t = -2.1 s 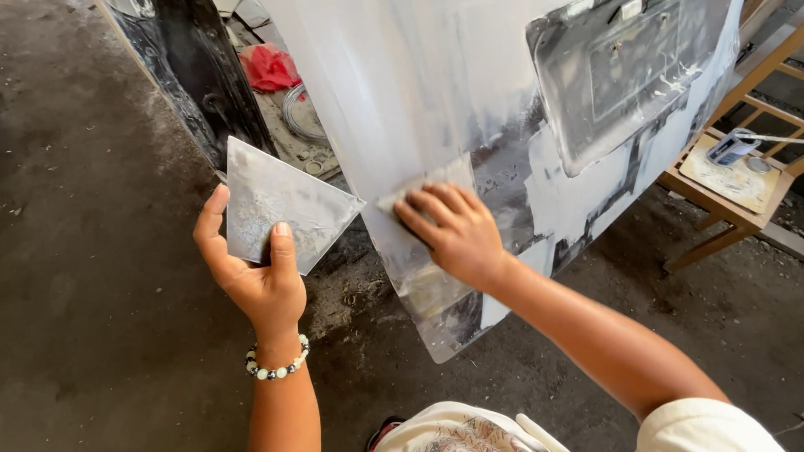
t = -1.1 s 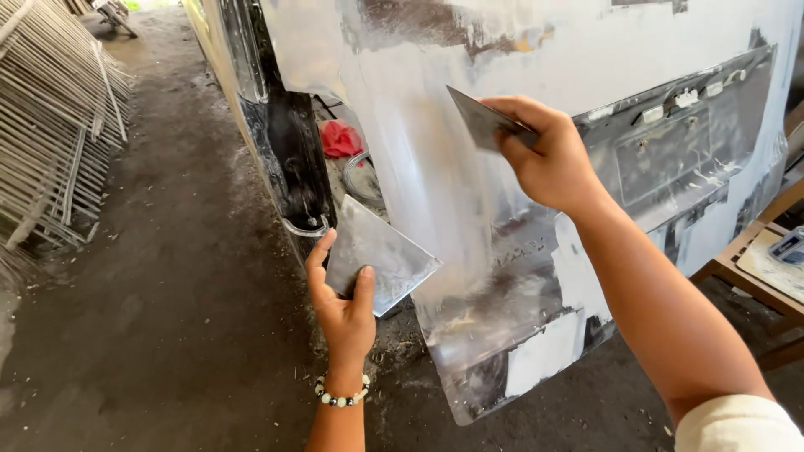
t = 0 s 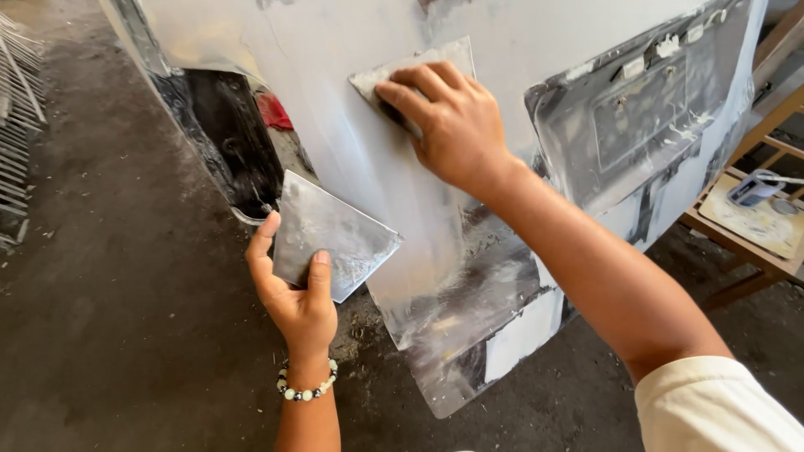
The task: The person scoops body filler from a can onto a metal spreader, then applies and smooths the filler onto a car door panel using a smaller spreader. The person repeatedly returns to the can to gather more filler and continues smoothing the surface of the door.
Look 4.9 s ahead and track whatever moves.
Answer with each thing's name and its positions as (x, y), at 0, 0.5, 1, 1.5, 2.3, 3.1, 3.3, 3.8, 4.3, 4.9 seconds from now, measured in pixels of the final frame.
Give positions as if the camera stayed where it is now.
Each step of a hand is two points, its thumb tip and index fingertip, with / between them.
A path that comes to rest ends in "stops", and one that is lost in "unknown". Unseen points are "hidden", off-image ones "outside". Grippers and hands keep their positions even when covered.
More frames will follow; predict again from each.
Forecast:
large filler-smeared metal spreader: (327, 236) (323, 237) (341, 270) (395, 281) (408, 297) (337, 305) (333, 300) (330, 301) (324, 296) (327, 294)
smaller dark metal spreader: (415, 82) (435, 192) (458, 292) (447, 358) (472, 124) (277, 15) (304, 10) (299, 57) (315, 90) (303, 31)
left hand: (320, 253)/(273, 218) (315, 254)/(269, 228) (330, 283)/(295, 250) (379, 290)/(350, 261) (405, 318)/(386, 287) (332, 323)/(303, 295) (327, 319)/(298, 289) (325, 318)/(297, 287) (316, 314)/(287, 284) (322, 312)/(294, 281)
right hand: (411, 121)/(379, 85) (427, 232)/(402, 201) (485, 309)/(461, 289) (461, 359)/(442, 337) (483, 134)/(469, 108) (312, 19)/(275, 1) (315, 27)/(273, 3) (338, 55)/(301, 40) (342, 80)/(319, 77) (334, 26)/(305, 21)

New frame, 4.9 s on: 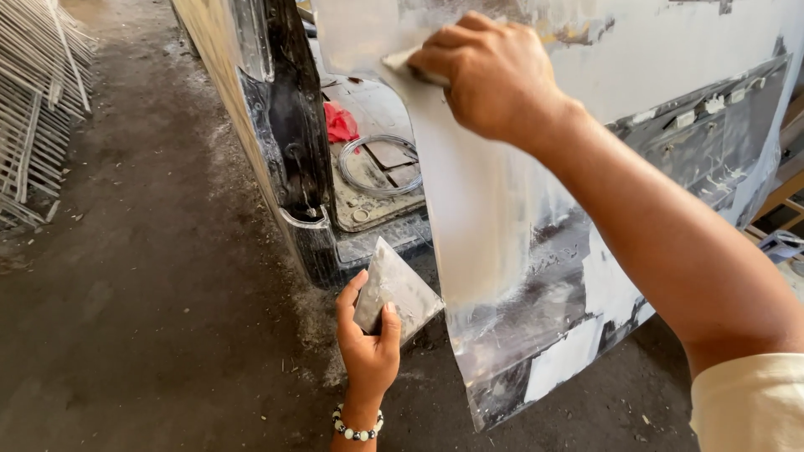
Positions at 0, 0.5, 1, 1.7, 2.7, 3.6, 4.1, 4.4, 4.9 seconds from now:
large filler-smeared metal spreader: (396, 291) (399, 295) (392, 287) (408, 278) (460, 306) (444, 306) (443, 301) (437, 303) (433, 310)
smaller dark metal spreader: (417, 65) (434, 53) (449, 183) (479, 279) (512, 143) (482, 137) (496, 187) (500, 248) (509, 217)
left hand: (390, 307)/(368, 277) (390, 309)/(368, 276) (387, 300)/(362, 268) (394, 288)/(365, 258) (450, 323)/(433, 293) (435, 322)/(412, 292) (434, 320)/(411, 291) (427, 319)/(402, 293) (424, 324)/(400, 300)
right hand: (445, 63)/(419, 58) (472, 57)/(435, 43) (476, 187)/(442, 175) (495, 294)/(469, 264) (534, 158)/(508, 129) (493, 156)/(474, 128) (486, 223)/(468, 191) (488, 281)/(472, 256) (502, 240)/(488, 220)

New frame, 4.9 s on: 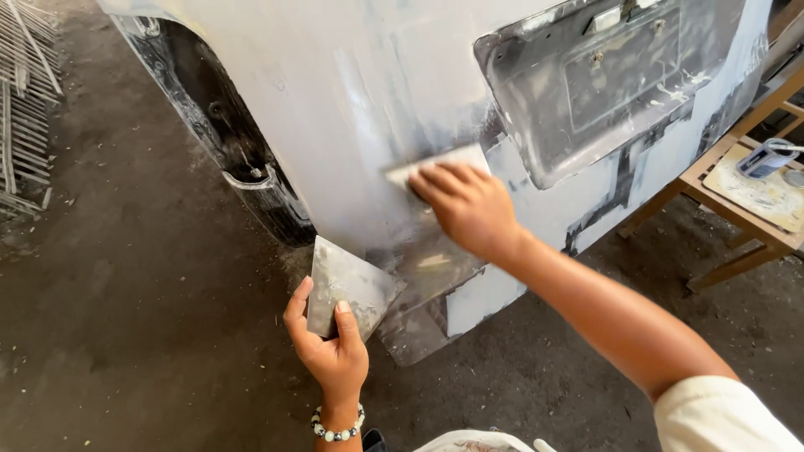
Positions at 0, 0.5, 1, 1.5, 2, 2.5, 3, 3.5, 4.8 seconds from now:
large filler-smeared metal spreader: (348, 288) (343, 287) (343, 292) (349, 299) (401, 317) (588, 335) (717, 359) (755, 270) (698, 180)
smaller dark metal spreader: (437, 169) (421, 187) (421, 194) (431, 201) (507, 297) (608, 432) outside outside (720, 173)
left hand: (339, 304)/(308, 282) (334, 306)/(301, 283) (336, 308)/(304, 286) (337, 314)/(305, 290) (381, 324)/(356, 292) (567, 334)/(547, 299) (697, 354)/(685, 328) (747, 280)/(737, 262) (696, 177)/(698, 184)
right hand: (432, 197)/(413, 175) (416, 220)/(391, 193) (418, 224)/(399, 201) (423, 237)/(399, 210) (514, 315)/(494, 283) (627, 430)/(604, 407) outside outside (734, 180)/(719, 170)

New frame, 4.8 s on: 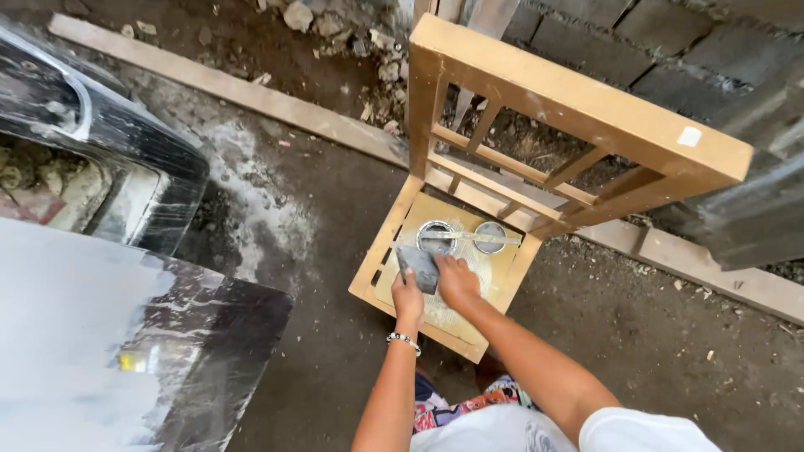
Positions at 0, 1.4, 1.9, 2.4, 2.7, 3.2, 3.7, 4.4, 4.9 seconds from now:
smaller dark metal spreader: (435, 260) (433, 275) (429, 277) (431, 273) (426, 271) (430, 258) (431, 262) (429, 261) (448, 254)
left hand: (410, 269)/(419, 268) (418, 272)/(417, 262) (394, 255)/(416, 240) (395, 255)/(420, 245) (392, 251)/(416, 243) (392, 248)/(418, 241) (387, 249)/(416, 241) (391, 251)/(419, 243) (404, 262)/(408, 259)
right hand: (446, 274)/(437, 251) (446, 285)/(430, 266) (439, 298)/(423, 271) (438, 295)/(424, 269) (435, 282)/(421, 257) (440, 279)/(426, 254) (444, 285)/(430, 257) (438, 286)/(426, 259) (451, 259)/(445, 242)

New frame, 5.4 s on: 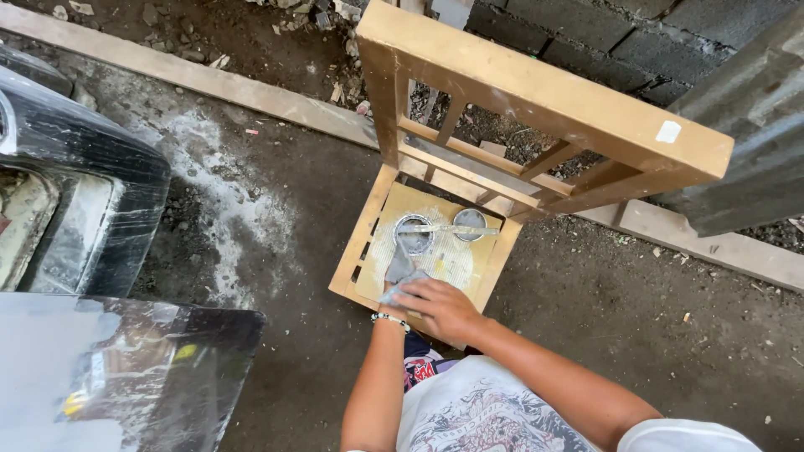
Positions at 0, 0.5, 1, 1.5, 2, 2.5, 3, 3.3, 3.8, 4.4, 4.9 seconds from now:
large filler-smeared metal spreader: (400, 264) (412, 281) (423, 295) (416, 268) (412, 267) (404, 279) (393, 288) (408, 291) (396, 331) (389, 409) outside
smaller dark metal spreader: (404, 290) (420, 259) (437, 239) (438, 306) (456, 278) (439, 251) (447, 280) (410, 307) (428, 379) (407, 449) outside
left hand: (396, 257)/(409, 258) (415, 260)/(428, 271) (427, 275)/(429, 293) (411, 256)/(424, 269) (395, 251)/(396, 260) (389, 265)/(387, 269) (378, 289)/(388, 291) (412, 307)/(413, 301) (374, 334)/(388, 302) (373, 425)/(382, 383) outside/(361, 432)
right hand: (417, 307)/(394, 292) (431, 272)/(410, 250) (440, 217)/(452, 223) (431, 282)/(445, 288) (470, 286)/(460, 273) (449, 240)/(452, 241) (459, 267)/(459, 267) (430, 330)/(417, 301) (441, 392)/(415, 376) outside/(396, 446) outside

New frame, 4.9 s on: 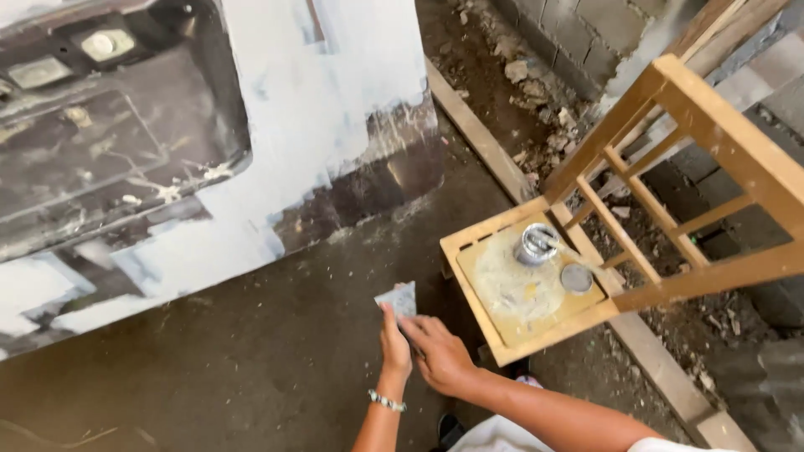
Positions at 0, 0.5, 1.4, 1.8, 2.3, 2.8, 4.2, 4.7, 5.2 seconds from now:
large filler-smeared metal spreader: (398, 301) (410, 239) (435, 233) (425, 245) (421, 251) (413, 265) hidden hidden (420, 252)
smaller dark metal spreader: (410, 335) (457, 223) (395, 70) outside outside outside outside outside outside
left hand: (383, 305)/(402, 287) (380, 234)/(393, 239) (404, 228)/(417, 226) (394, 240)/(402, 245) (391, 249)/(400, 251) (386, 269)/(388, 266) unknown
right hand: (419, 356)/(398, 321) (471, 223)/(461, 206) (407, 92)/(398, 69) outside outside outside outside outside outside

